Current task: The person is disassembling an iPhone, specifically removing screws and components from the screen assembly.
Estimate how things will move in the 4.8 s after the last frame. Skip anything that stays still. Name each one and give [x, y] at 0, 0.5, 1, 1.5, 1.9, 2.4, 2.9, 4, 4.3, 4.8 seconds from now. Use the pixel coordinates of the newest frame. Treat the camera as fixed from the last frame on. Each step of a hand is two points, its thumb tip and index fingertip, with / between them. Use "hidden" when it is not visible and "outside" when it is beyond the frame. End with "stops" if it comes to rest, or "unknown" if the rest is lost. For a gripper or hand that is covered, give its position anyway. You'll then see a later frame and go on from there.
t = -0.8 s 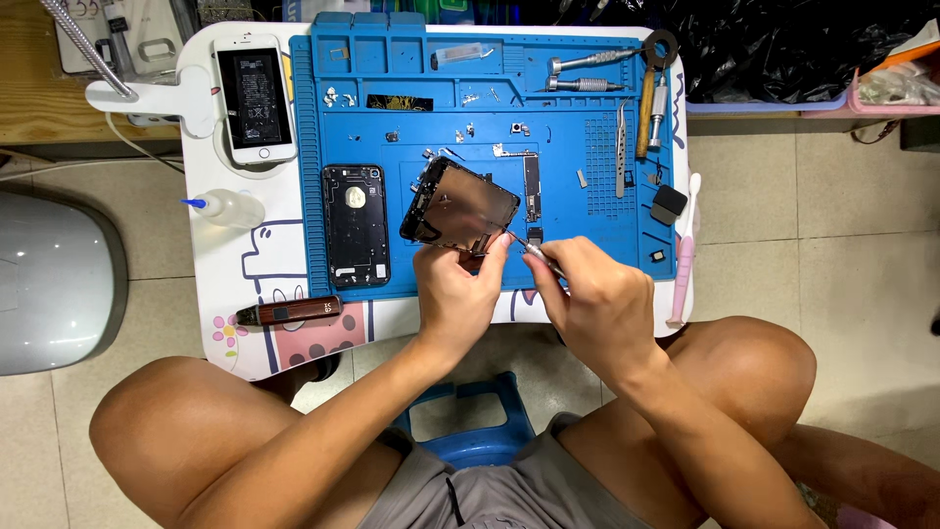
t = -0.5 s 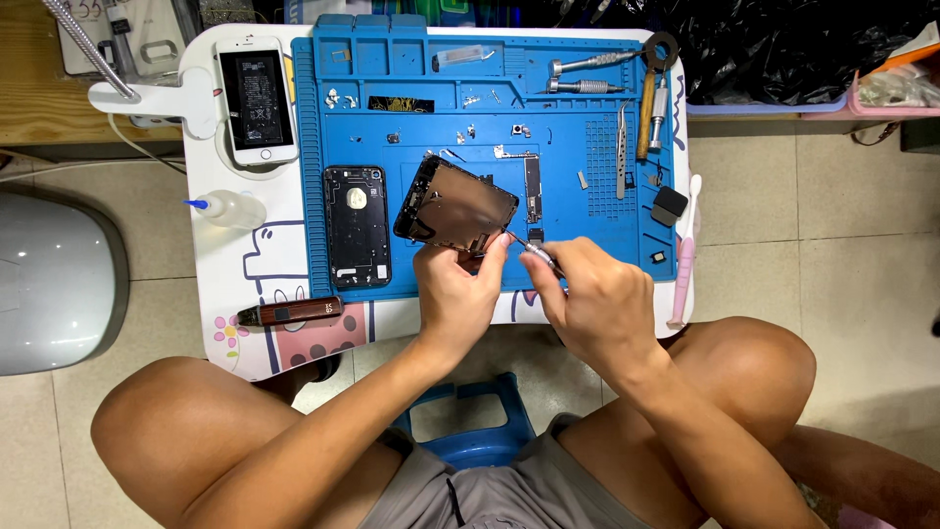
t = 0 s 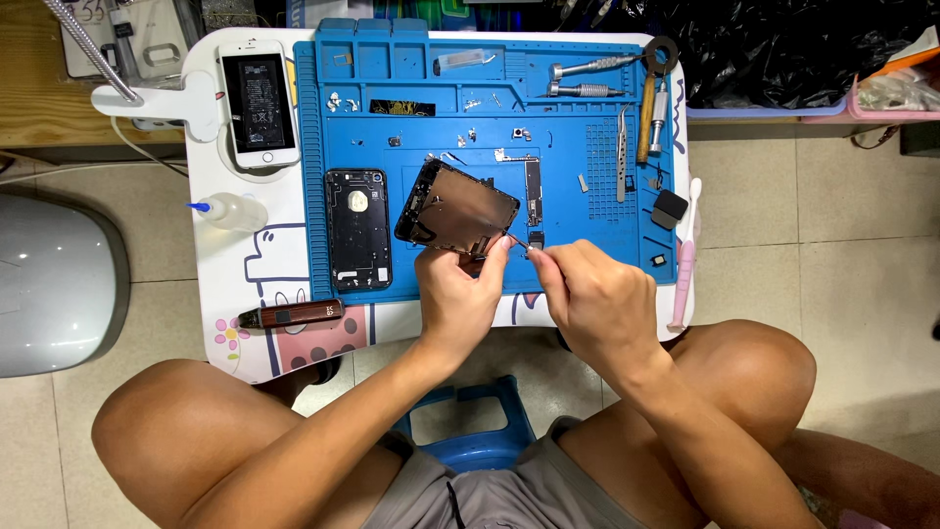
silver precision screwdriver: [535, 253] [535, 253] [531, 249] [550, 261] [552, 261] [582, 245] [656, 226] [625, 225] [616, 222] [615, 221]
left hand: [504, 243]/[498, 233] [507, 243]/[500, 233] [506, 241]/[501, 230] [507, 242]/[506, 235] [510, 241]/[508, 235] [510, 242]/[507, 237] [514, 246]/[506, 236] [519, 251]/[515, 246] stops
right hand: [540, 253]/[546, 264] [536, 255]/[544, 258] [543, 253]/[548, 264] [540, 255]/[548, 257] [544, 255]/[549, 260] [569, 239]/[573, 244] [645, 223]/[627, 212] [606, 217]/[606, 217] stops

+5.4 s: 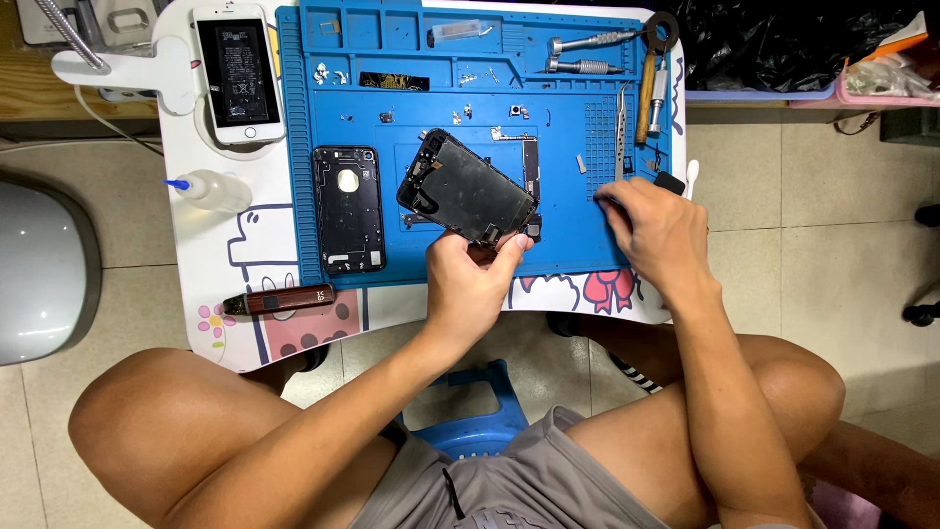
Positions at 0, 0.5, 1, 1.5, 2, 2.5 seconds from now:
iPhone screen assembly: [464, 188] [467, 188] [472, 189] [480, 191] [489, 191] [501, 186]
left hand: [521, 238]/[514, 231] [523, 239]/[515, 232] [524, 242]/[516, 233] [545, 252]/[529, 226] [542, 262]/[527, 224] [551, 258]/[510, 195]
right hand: [609, 201]/[600, 197] [607, 199]/[603, 198] [605, 192]/[598, 187] [554, 225]/[536, 226] [559, 231]/[549, 243] [634, 211]/[625, 204]

